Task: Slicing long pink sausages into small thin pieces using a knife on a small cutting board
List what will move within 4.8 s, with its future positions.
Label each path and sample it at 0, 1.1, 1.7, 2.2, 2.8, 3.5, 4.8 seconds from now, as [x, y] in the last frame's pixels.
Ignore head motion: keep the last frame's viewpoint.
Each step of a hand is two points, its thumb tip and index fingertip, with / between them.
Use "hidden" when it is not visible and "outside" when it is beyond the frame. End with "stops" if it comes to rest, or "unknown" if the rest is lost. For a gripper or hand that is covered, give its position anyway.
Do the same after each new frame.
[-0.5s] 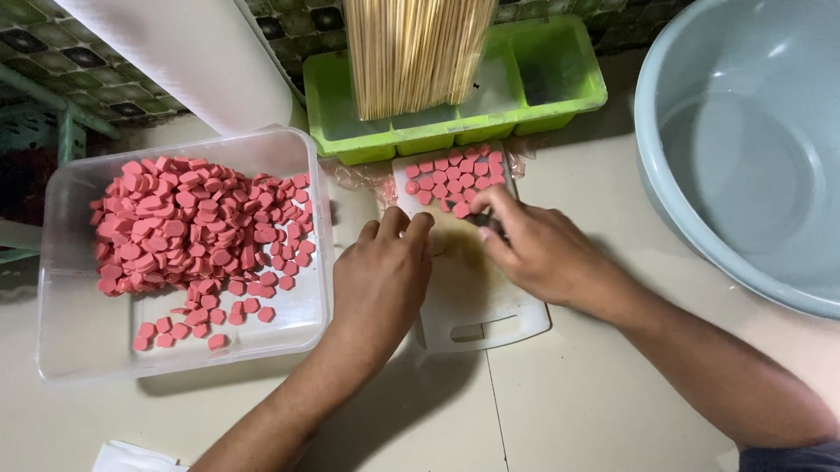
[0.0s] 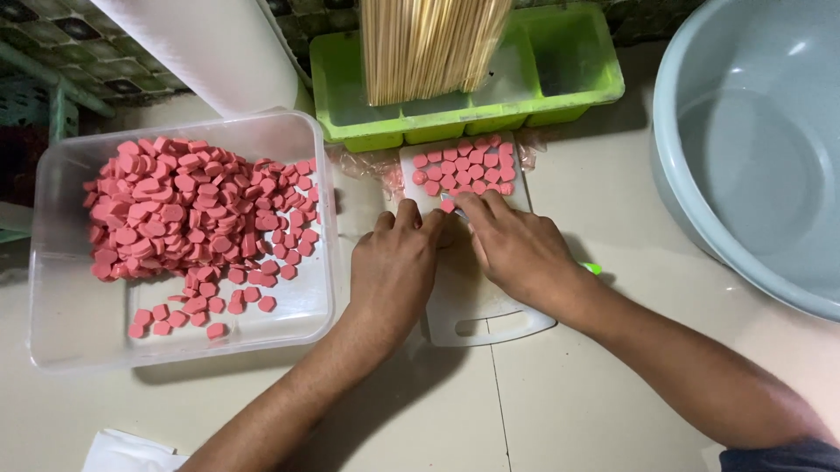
knife with green handle: [525, 244] [528, 246] [524, 247] [524, 247] [546, 239] [546, 270] [541, 259]
left hand: [419, 242]/[433, 224] [415, 237]/[425, 217] [416, 236]/[423, 213] [419, 232]/[420, 203] [493, 234]/[496, 200] [493, 242]/[496, 214] [493, 239]/[497, 220]
right hand: [478, 231]/[464, 208] [491, 247]/[456, 210] [487, 249]/[453, 208] [485, 251]/[455, 202] [553, 258]/[530, 198] [540, 279]/[510, 210] [533, 268]/[506, 207]

